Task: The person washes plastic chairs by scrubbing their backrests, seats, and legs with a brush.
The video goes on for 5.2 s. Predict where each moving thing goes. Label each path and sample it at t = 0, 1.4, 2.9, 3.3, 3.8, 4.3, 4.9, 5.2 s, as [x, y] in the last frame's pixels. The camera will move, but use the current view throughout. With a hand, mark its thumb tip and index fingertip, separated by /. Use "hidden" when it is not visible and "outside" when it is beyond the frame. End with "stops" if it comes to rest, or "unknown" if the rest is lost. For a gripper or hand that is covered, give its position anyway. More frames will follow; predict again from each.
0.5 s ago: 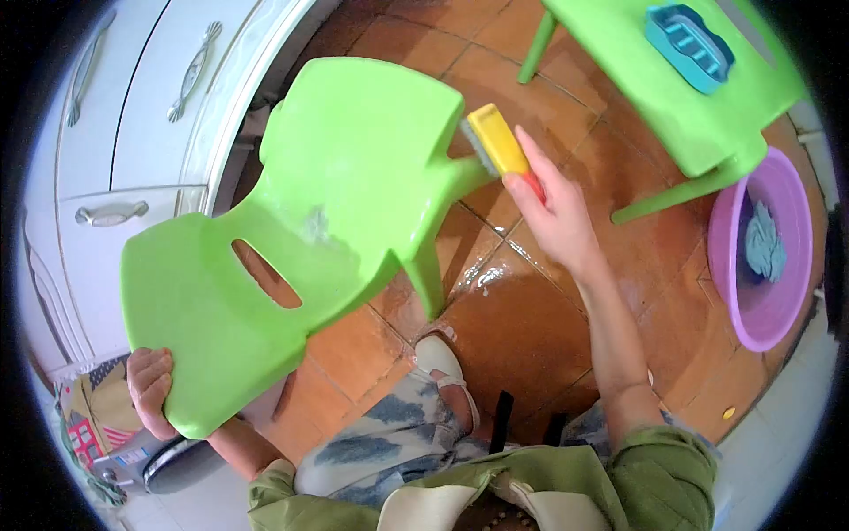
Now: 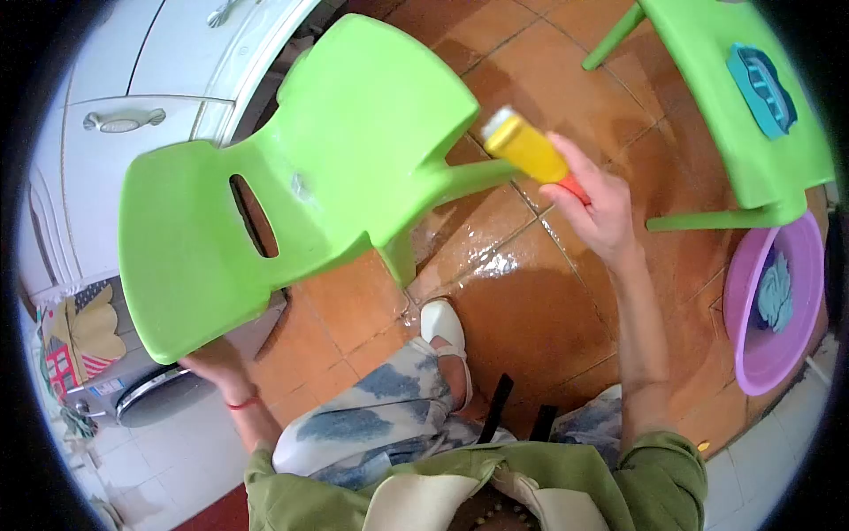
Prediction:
green plastic chair: [305, 186] [296, 189] [295, 227] stops
yellow scrub brush: [531, 151] [462, 139] [419, 239] [411, 241] [424, 238] [454, 185] [427, 249] [489, 203]
left hand: [188, 310]/[174, 290] [336, 226]/[363, 207] [320, 275]/[341, 254] stops
right hand: [541, 192]/[543, 139] [458, 146]/[483, 138] [426, 236]/[458, 225] [418, 244]/[451, 217] [431, 238]/[457, 206] [447, 202]/[471, 179] [436, 256]/[454, 215] [492, 217]/[501, 208]

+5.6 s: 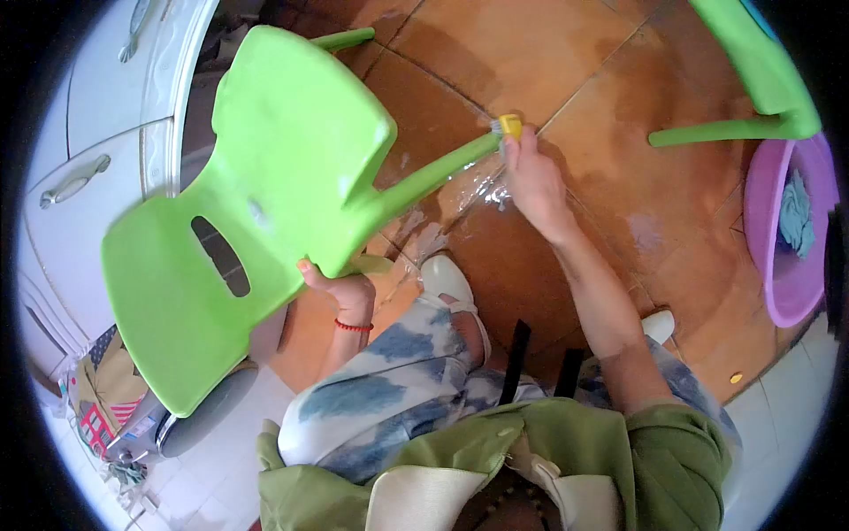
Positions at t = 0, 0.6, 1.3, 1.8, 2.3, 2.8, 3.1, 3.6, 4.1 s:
yellow scrub brush: [508, 129] [403, 195] [470, 103] [424, 104] [377, 144] hidden hidden [387, 128] [356, 180]
left hand: [292, 264]/[321, 228] [291, 265]/[322, 226] [302, 241]/[338, 199] [304, 237]/[341, 193] [308, 237]/[348, 204] [320, 229]/[379, 214] [325, 223]/[384, 207] [325, 232]/[389, 228] [318, 242]/[390, 227]
right hand: [498, 145]/[510, 144] [418, 209]/[442, 154] [447, 125]/[474, 100] [424, 134]/[451, 98] [388, 165]/[411, 108] unknown

